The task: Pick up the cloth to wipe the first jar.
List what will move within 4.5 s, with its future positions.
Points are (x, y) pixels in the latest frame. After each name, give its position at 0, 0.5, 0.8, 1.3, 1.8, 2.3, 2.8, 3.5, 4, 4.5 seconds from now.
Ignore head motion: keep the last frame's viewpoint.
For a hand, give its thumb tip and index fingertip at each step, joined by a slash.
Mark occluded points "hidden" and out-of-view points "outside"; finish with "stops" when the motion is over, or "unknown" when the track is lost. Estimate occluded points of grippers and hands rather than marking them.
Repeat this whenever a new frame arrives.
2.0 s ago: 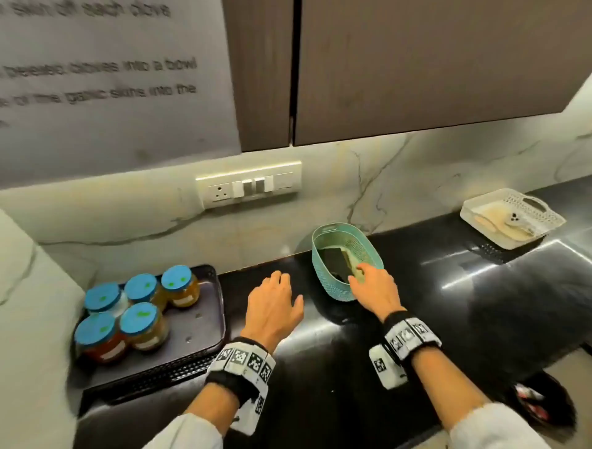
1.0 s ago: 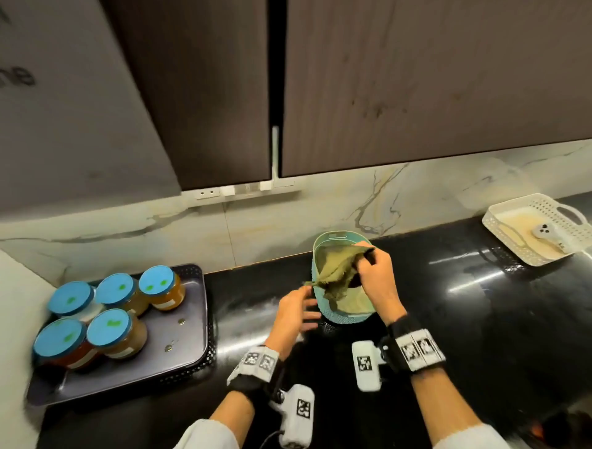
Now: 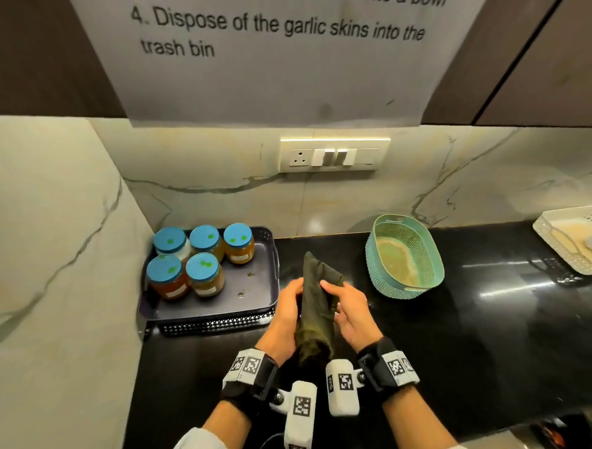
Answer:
dark green cloth: (316, 310) (297, 300) (283, 286) (300, 300) (265, 317) (251, 356) (271, 385) (271, 387) (256, 393) (248, 354)
blue-lidded jar of brown spice: (205, 275) (205, 275) (205, 275) (210, 266) (253, 344) (244, 355) (249, 362) (246, 352) (247, 368) (250, 363)
left hand: (306, 279)/(329, 290) (289, 296)/(291, 285) (216, 292)/(182, 265) (225, 277)/(200, 259) (265, 363)/(243, 335) (267, 363)/(241, 323) (262, 364)/(250, 336) (261, 374)/(254, 334) (253, 359)/(252, 337) (258, 356)/(251, 338)
right hand: (319, 285)/(319, 280) (296, 273)/(290, 273) (288, 265)/(283, 264) (297, 270)/(299, 269) (279, 330)/(263, 309) (241, 371)/(240, 353) (238, 357)/(235, 351) (256, 380)/(240, 376) (240, 366)/(237, 357) (247, 370)/(245, 355)

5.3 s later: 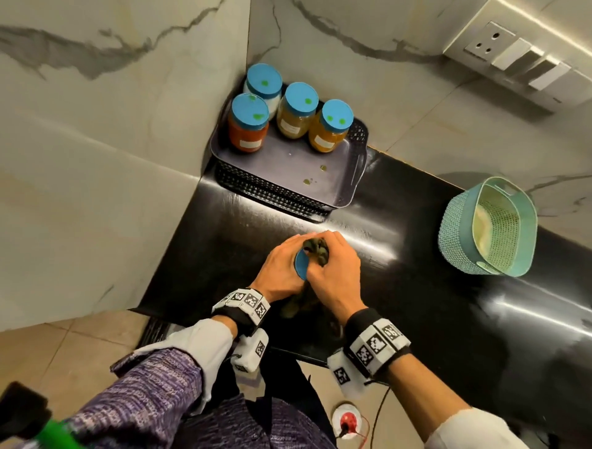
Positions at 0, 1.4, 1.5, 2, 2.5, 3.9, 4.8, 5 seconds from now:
dark green cloth: (316, 251) (315, 264) (301, 261) (307, 247) (307, 280) (333, 265) (316, 301) (345, 292)
blue-lidded jar of brown spice: (302, 265) (309, 252) (315, 246) (299, 254) (303, 250) (307, 258) (312, 250) (314, 255)
left hand: (314, 270)/(323, 236) (318, 263)/(324, 232) (311, 256)/(320, 234) (314, 256)/(321, 234) (322, 254)/(322, 236) (324, 284)/(304, 224) (324, 269)/(324, 230) (331, 281)/(322, 223)
right hand: (313, 261)/(310, 247) (312, 276)/(308, 263) (301, 277)/(294, 263) (302, 257)/(299, 245) (313, 247)/(313, 239) (332, 273)/(319, 253) (325, 264)/(325, 257) (369, 254)/(368, 251)

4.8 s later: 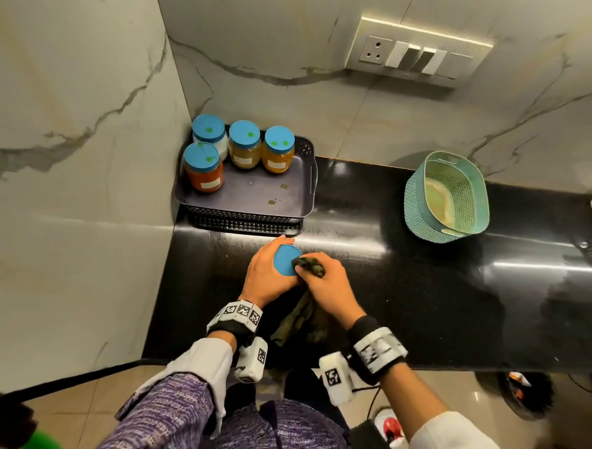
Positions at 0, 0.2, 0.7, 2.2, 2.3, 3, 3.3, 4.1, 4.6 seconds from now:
dark green cloth: (302, 305) (325, 290) (331, 295) (302, 188) (309, 170) (296, 204) (328, 189) (291, 183) (299, 150)
blue-lidded jar of brown spice: (287, 261) (290, 265) (292, 275) (267, 218) (276, 211) (264, 201) (284, 217) (253, 188) (266, 184)
left hand: (302, 274)/(293, 241) (311, 283)/(289, 235) (310, 297)/(294, 247) (276, 170)/(277, 168) (275, 169)/(278, 164) (273, 157)/(269, 168) (275, 160)/(290, 158) (246, 96)/(263, 129) (260, 103)/(264, 132)
right hand: (300, 270)/(299, 264) (337, 250)/(334, 247) (336, 259)/(331, 259) (285, 180)/(274, 167) (292, 159)/(275, 167) (268, 207)/(280, 158) (283, 214)/(295, 163) (258, 174)/(248, 133) (277, 141)/(266, 110)

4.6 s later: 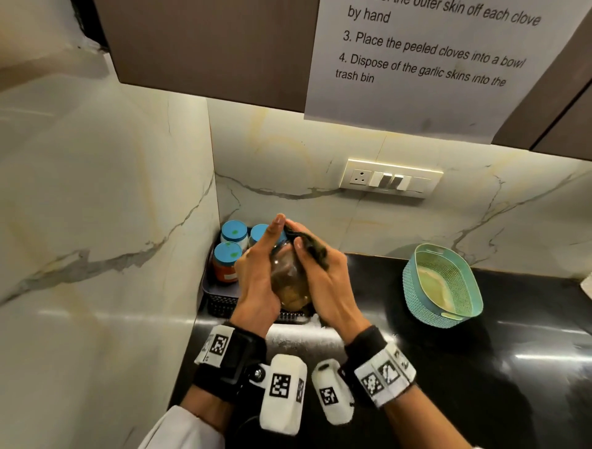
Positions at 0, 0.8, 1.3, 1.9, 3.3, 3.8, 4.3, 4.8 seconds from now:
dark green cloth: (313, 249) (337, 256) (330, 264) (318, 234) (311, 268) (307, 257) (322, 259) (311, 261)
blue-lidded jar of brown spice: (288, 273) (296, 266) (291, 270) (289, 269) (278, 266) (284, 257) (295, 255) (284, 266)
left hand: (287, 221)/(285, 236) (301, 233)/(302, 228) (298, 227)/(296, 229) (305, 231)/(298, 231) (280, 215)/(282, 223) (284, 211)/(288, 220) (294, 216)/(302, 222) (290, 216)/(295, 223)
right hand: (297, 244)/(289, 224) (292, 270)/(306, 221) (308, 249)/(303, 223) (303, 224)/(291, 211) (289, 258)/(286, 226) (280, 265)/(296, 220) (283, 270)/(303, 221) (290, 256)/(291, 220)

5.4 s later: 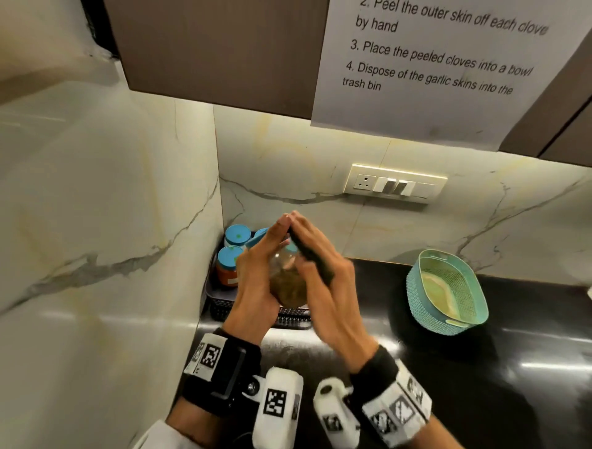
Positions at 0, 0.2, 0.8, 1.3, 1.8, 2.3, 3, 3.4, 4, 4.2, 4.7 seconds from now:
dark green cloth: (313, 258) (309, 265) (334, 266) (327, 269) (350, 263) (346, 257) (328, 275) (354, 271) (336, 290) (333, 269) (342, 281)
blue-lidded jar of brown spice: (286, 271) (285, 275) (302, 258) (302, 269) (311, 272) (307, 274) (303, 271) (319, 273) (296, 292) (298, 292) (285, 289)
left hand: (295, 224)/(294, 229) (285, 221)/(287, 232) (305, 221)/(316, 220) (307, 227)/(306, 230) (318, 238)/(313, 235) (318, 237)/(301, 230) (310, 228)/(302, 233) (323, 231)/(330, 240) (311, 249)/(306, 245) (314, 248)/(310, 242) (289, 231)/(297, 241)
right hand: (299, 257)/(294, 220) (291, 267)/(293, 225) (287, 274)/(314, 220) (287, 283)/(311, 223) (310, 277)/(321, 226) (321, 241)/(314, 224) (303, 276)/(315, 232) (316, 274)/(331, 228) (311, 273)/(305, 244) (313, 255)/(307, 229) (295, 284)/(295, 246)

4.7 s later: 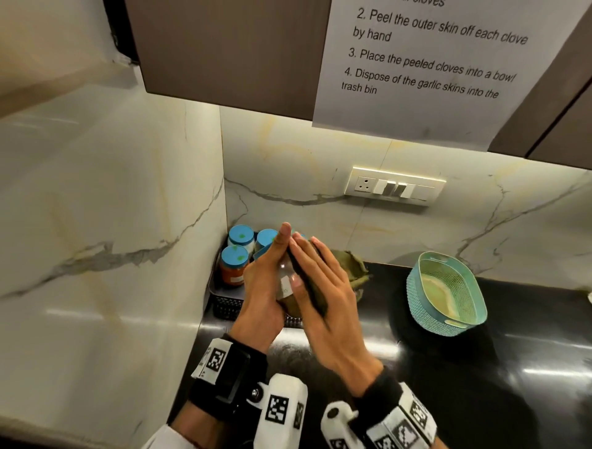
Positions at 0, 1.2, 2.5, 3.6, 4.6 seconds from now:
dark green cloth: (340, 273) (313, 269) (348, 257) (320, 249) (326, 274)
blue-lidded jar of brown spice: (287, 281) (285, 275) (310, 264) (296, 270) (298, 268)
left hand: (290, 225)/(298, 237) (290, 232)/(291, 233) (320, 240)/(317, 232) (300, 225)/(298, 235) (309, 215)/(306, 231)
right hand: (296, 275)/(296, 240) (294, 257)/(291, 226) (317, 268)/(324, 231) (309, 250)/(308, 225) (309, 274)/(314, 243)

